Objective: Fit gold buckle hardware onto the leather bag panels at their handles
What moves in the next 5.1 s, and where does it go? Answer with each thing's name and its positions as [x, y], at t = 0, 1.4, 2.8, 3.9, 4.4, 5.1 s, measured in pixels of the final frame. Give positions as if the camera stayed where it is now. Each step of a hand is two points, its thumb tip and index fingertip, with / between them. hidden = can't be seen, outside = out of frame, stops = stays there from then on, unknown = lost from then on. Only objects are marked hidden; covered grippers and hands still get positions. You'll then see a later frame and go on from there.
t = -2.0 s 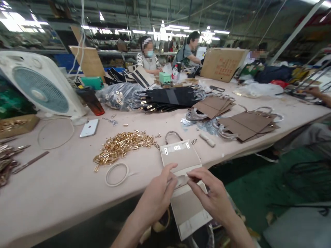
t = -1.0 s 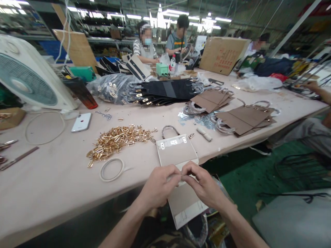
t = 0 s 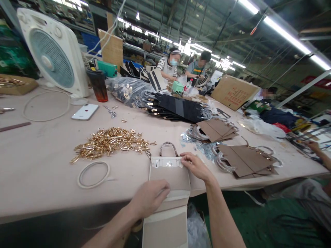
tape strip with yellow backing: [138, 226] outside [125, 245] [129, 226] [133, 224] [129, 232]
left hand: [169, 191]/[169, 194] [162, 192]/[170, 171] [164, 184]/[165, 189] [168, 193]/[172, 196] [168, 193]/[174, 191] [162, 190]/[168, 170]
right hand: [183, 161]/[183, 165] [173, 190]/[169, 183] [173, 198]/[171, 201] [169, 161]/[168, 163] [168, 157]/[167, 157] [173, 184]/[170, 179]

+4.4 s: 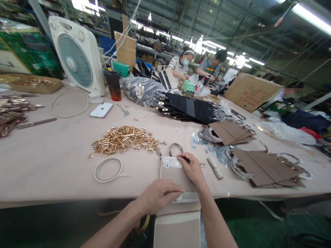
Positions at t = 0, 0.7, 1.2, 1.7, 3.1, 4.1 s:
tape strip with yellow backing: [145, 223] [141, 231] [141, 232] [139, 231] [107, 210] [142, 223]
left hand: [180, 196]/[185, 195] [173, 192]/[179, 172] [177, 192]/[181, 189] [176, 186]/[173, 191] [178, 205]/[180, 209] [142, 192]/[145, 195]
right hand: [179, 159]/[178, 158] [185, 188]/[182, 182] [180, 190]/[178, 192] [179, 192]/[177, 196] [166, 165]/[167, 154] [170, 184]/[165, 177]

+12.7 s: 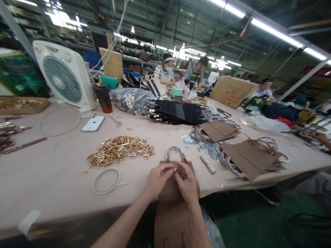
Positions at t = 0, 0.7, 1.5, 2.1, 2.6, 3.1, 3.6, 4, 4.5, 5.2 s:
gold buckle clasp: [175, 169] [175, 169] [176, 171] [176, 173] [175, 174] [177, 174] [159, 172] [146, 172] stops
left hand: [174, 171]/[175, 167] [173, 173]/[178, 167] [177, 176]/[179, 165] [175, 173]/[177, 170] [176, 175]/[179, 170] [177, 176]/[180, 170] [163, 174]/[164, 165] [147, 175]/[147, 164] [107, 187]/[113, 175] [118, 187]/[123, 186]
right hand: [176, 172]/[177, 163] [176, 174]/[177, 169] [179, 173]/[179, 173] [180, 175]/[178, 176] [181, 172]/[178, 174] [184, 171]/[181, 175] [181, 174]/[180, 175] [181, 174]/[180, 174] [115, 193]/[118, 186] [124, 187]/[122, 188]

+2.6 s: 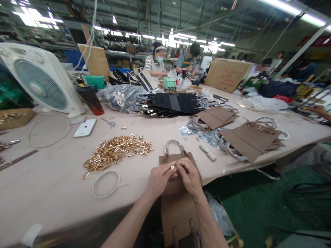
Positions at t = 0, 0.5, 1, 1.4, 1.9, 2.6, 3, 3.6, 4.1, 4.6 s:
gold buckle clasp: [174, 167] [176, 167] [158, 168] [144, 170] [145, 169] [145, 169] [145, 169] [166, 172] [201, 187] [200, 188]
left hand: [175, 169]/[178, 163] [176, 169]/[179, 163] [161, 169]/[161, 160] [146, 172]/[144, 162] [105, 190]/[109, 178] [117, 189]/[123, 186] [116, 189]/[122, 175] [166, 169]/[168, 170] [199, 182]/[195, 183] [197, 184]/[193, 183]
right hand: [179, 165]/[176, 168] [182, 164]/[179, 168] [180, 167]/[180, 168] [180, 166]/[179, 167] [114, 195]/[116, 188] [123, 188]/[122, 189] [128, 212]/[125, 217] [201, 184]/[199, 184] [212, 190]/[204, 180] [204, 189]/[201, 187]

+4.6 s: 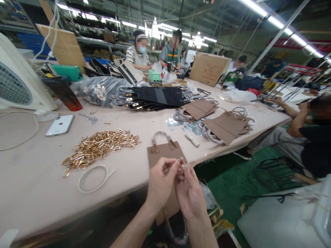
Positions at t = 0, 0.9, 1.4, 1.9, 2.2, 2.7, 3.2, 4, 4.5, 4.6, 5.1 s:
brown leather bag panel: [171, 189] [171, 189] [171, 189] [171, 189] [171, 189] [171, 189] [171, 189] [166, 179] [169, 181] stops
gold buckle clasp: [183, 167] [182, 169] [184, 170] [184, 170] [184, 170] [186, 170] [185, 175] [171, 149] [169, 149] stops
left hand: [180, 163]/[177, 164] [181, 166]/[176, 168] [185, 171]/[180, 172] [182, 173]/[180, 171] [180, 177]/[184, 174] [183, 180]/[181, 166] [182, 180]/[183, 173] [160, 157]/[153, 148] [161, 151]/[156, 149] [162, 152]/[157, 148] [161, 151]/[161, 145]
right hand: [186, 167]/[184, 167] [187, 172]/[183, 166] [187, 173]/[184, 167] [189, 175]/[184, 167] [188, 175]/[183, 169] [189, 169]/[186, 167] [190, 178]/[186, 172] [172, 152]/[173, 147] [170, 151]/[169, 147] [170, 151]/[169, 147] [171, 151]/[166, 146]

